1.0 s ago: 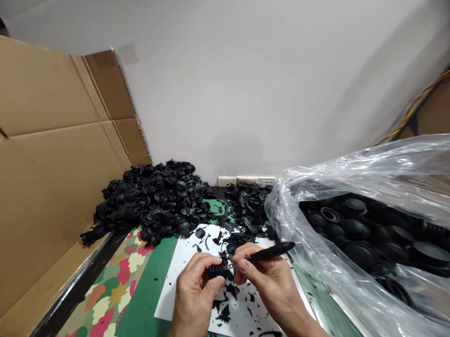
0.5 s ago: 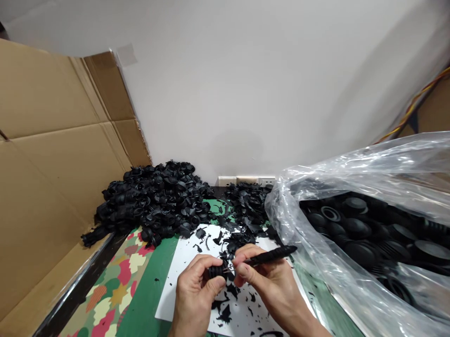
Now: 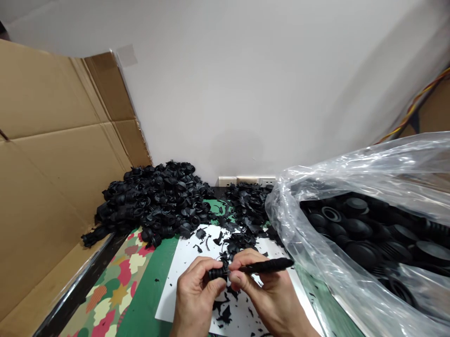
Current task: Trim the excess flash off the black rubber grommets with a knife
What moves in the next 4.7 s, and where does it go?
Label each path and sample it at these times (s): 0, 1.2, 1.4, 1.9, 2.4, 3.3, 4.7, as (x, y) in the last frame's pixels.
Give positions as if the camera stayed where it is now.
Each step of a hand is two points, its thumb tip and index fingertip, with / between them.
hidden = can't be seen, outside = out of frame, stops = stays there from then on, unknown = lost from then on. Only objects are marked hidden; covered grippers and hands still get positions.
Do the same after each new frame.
black pen-shaped trimming knife: (262, 267) (250, 256) (250, 257) (264, 259) (262, 257) (249, 257) (264, 259)
right hand: (231, 270)/(231, 272) (232, 273)/(236, 284) (230, 273)/(234, 284) (233, 266)/(234, 267) (230, 267)/(234, 271) (228, 276)/(231, 281) (231, 265)/(234, 270)

